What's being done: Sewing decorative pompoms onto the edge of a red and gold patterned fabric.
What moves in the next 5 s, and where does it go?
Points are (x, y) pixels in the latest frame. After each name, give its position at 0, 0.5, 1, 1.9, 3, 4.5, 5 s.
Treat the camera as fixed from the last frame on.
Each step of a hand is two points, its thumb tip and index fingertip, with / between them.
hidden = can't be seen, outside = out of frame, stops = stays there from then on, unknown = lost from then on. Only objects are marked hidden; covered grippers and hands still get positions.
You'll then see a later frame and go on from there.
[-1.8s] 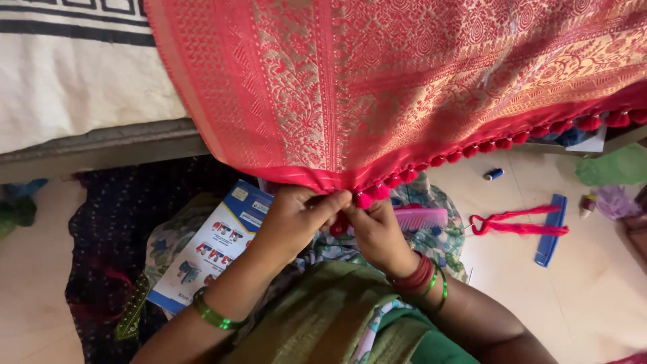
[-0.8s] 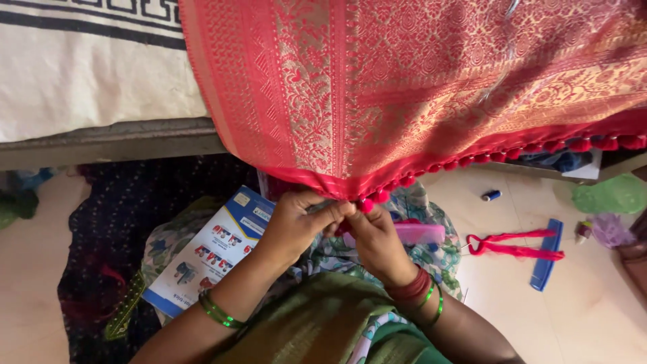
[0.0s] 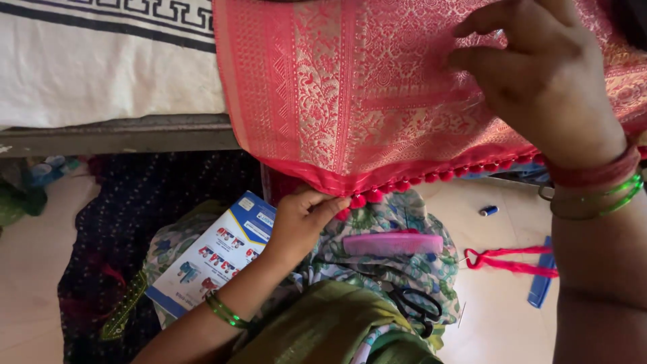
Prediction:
red and gold patterned fabric: (389, 101) (396, 106) (372, 120) (371, 141) (382, 120) (390, 115) (397, 111)
left hand: (343, 203)/(344, 201) (347, 216)/(352, 213) (331, 200)/(337, 204) (350, 208)/(359, 215) (344, 220)/(350, 209) (336, 206)/(334, 202) (335, 207)/(334, 194)
right hand: (455, 174)/(452, 169) (420, 280)/(397, 248) (504, 242)/(492, 238) (352, 251)/(367, 225) (380, 211)/(360, 203) (371, 228)/(350, 225) (330, 185)/(326, 182)

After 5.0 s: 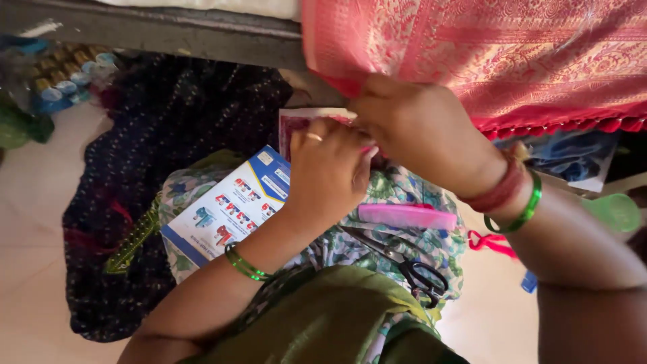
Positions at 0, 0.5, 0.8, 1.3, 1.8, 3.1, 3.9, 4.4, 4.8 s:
red and gold patterned fabric: (455, 56) (439, 68) (438, 63) (432, 72) (430, 70) (423, 71) (421, 73) stops
left hand: (368, 157)/(371, 142) (362, 159)/(361, 154) (359, 157)/(353, 152) (367, 158)/(367, 153) (348, 151)/(344, 146) (356, 147)/(360, 151) (371, 167)/(368, 159) (361, 165)/(360, 162) (361, 162)/(360, 161)
right hand: (373, 128)/(370, 123) (405, 174)/(388, 168) (362, 139)/(351, 130) (386, 152)/(383, 148) (375, 154)/(378, 161) (372, 152)/(378, 152) (383, 157)/(385, 151) (390, 153)/(388, 139) (380, 161)/(373, 145)

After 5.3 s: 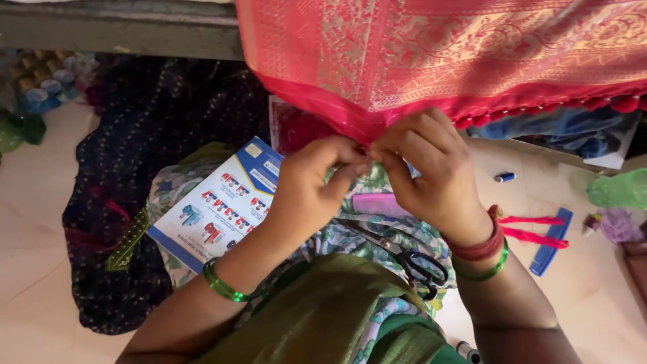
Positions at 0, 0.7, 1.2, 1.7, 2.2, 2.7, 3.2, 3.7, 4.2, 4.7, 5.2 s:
red and gold patterned fabric: (423, 53) (416, 47) (422, 46) (421, 40) (417, 42) (430, 43) (424, 50) (420, 52) (408, 58) (424, 65) (441, 29)
short tuft of red yarn: hidden hidden (354, 154) (367, 156) hidden hidden hidden hidden (368, 166) hidden hidden
left hand: (359, 168)/(359, 164) (357, 158)/(359, 140) (351, 140)/(344, 136) (346, 137)/(341, 139) (368, 146)/(370, 139) (355, 148)/(353, 145) (366, 145)/(359, 141) (370, 153)/(364, 146) (348, 138)/(353, 138) (352, 173)/(349, 168) (343, 158)/(340, 155)
right hand: (384, 147)/(383, 143) (376, 151)/(379, 144) (392, 147)/(380, 134) (410, 152)/(385, 137) (398, 143)/(386, 135) (381, 148)/(365, 132) (386, 148)/(388, 137) (388, 157)/(399, 139) (400, 153)/(409, 154) (374, 178)/(371, 173) (416, 268)/(413, 256)

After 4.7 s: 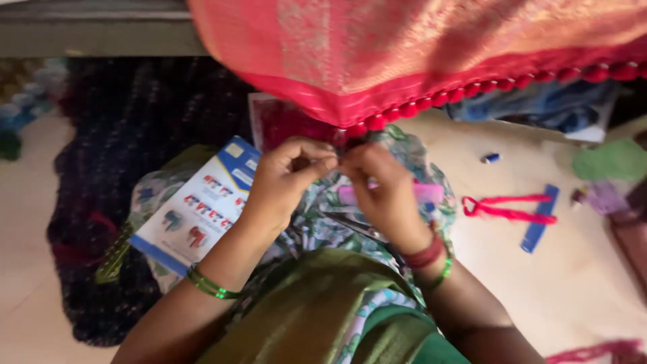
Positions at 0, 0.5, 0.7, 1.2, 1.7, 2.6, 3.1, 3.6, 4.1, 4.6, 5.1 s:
red and gold patterned fabric: (389, 51) (406, 9) (390, 12) (392, 27) (392, 33) (389, 31) (396, 25) (372, 39) (372, 39) (372, 39) (424, 42)
black-handled scissors: (374, 231) (389, 238) (384, 244) (426, 255) (403, 207) (438, 163) (388, 129) (392, 148) (392, 253) stops
short tuft of red yarn: hidden hidden hidden hidden hidden hidden hidden (307, 144) (299, 141) (298, 128) (460, 160)
left hand: (331, 165)/(328, 162) (321, 152)/(317, 149) (322, 149)/(318, 147) (324, 119)/(317, 120) (304, 139)/(298, 144) (327, 116)/(336, 120) (324, 118)/(332, 120) (307, 124)/(317, 126) (291, 119)/(303, 118) (297, 118)/(299, 108) (361, 105)/(382, 109)
right hand: (353, 169)/(349, 164) (409, 255)/(404, 243) (417, 282)/(410, 263) (436, 286)/(426, 273) (428, 255)/(431, 251) (451, 216)/(482, 192) (416, 180)/(440, 143) (419, 190)/(447, 170) (407, 258)/(393, 245) (347, 153)/(345, 150) (467, 177)/(471, 173)

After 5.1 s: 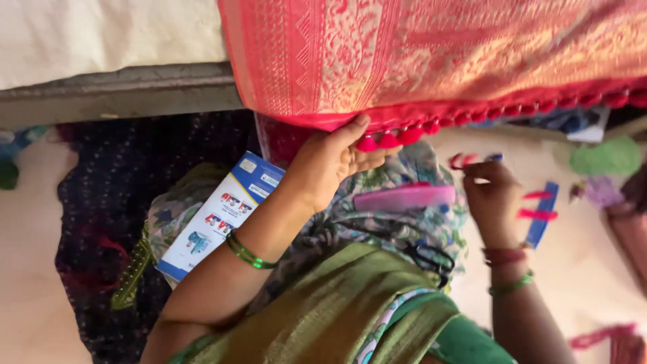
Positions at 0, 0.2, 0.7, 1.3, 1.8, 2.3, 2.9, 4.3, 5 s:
red and gold patterned fabric: (414, 59) (407, 61) (395, 57) (385, 78) (387, 67) (386, 64) (392, 51) (389, 67) (393, 78)
short tuft of red yarn: (462, 161) (506, 205) hidden hidden hidden hidden hidden hidden hidden
left hand: (361, 125)/(381, 125) (381, 133)/(391, 130) (338, 130)/(346, 124) (340, 163)/(341, 156) (337, 153)/(349, 160) (344, 159)/(352, 156) (336, 134)/(353, 147) (344, 170)/(352, 164) (335, 163)/(342, 167)
right hand: (471, 176)/(475, 171) (532, 195)/(533, 194) (379, 153)/(377, 150) (366, 159)/(358, 160) (348, 164)/(343, 157) (374, 148)/(380, 135) (372, 130)/(384, 130) (347, 262)/(364, 233) (346, 147)/(342, 142)

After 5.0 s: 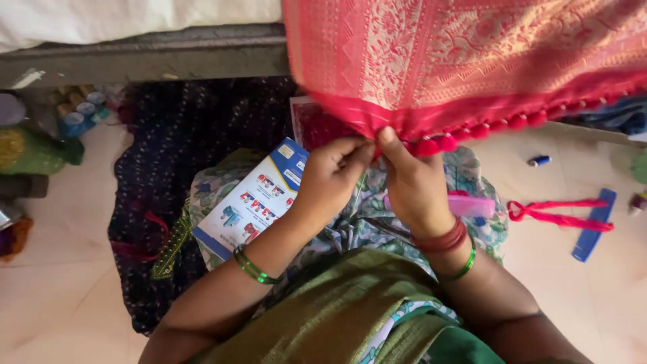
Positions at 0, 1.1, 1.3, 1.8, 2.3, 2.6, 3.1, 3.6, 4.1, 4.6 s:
red and gold patterned fabric: (445, 66) (436, 91) (436, 90) (430, 84) (437, 71) (435, 62) (451, 55) (446, 52) (444, 58) (436, 47)
pink comb: (447, 204) (447, 204) (437, 196) (469, 202) (472, 185) (458, 179) (625, 128) (596, 123) (526, 140) (391, 233)
left hand: (369, 148)/(375, 152) (380, 129)/(383, 122) (375, 123)/(381, 113) (377, 126)/(380, 111) (378, 130)/(379, 123) (374, 129)/(376, 124) (394, 133)/(398, 130) (385, 136)/(393, 132) (377, 131)/(384, 121) (369, 121)/(374, 128)
right hand: (383, 132)/(380, 127) (398, 151)/(394, 158) (424, 200)/(418, 183) (448, 190)/(431, 176) (435, 166)/(416, 152) (437, 192)/(411, 173) (493, 138)/(517, 137) (493, 150)/(508, 143) (435, 167)/(404, 142) (388, 224)/(372, 209)

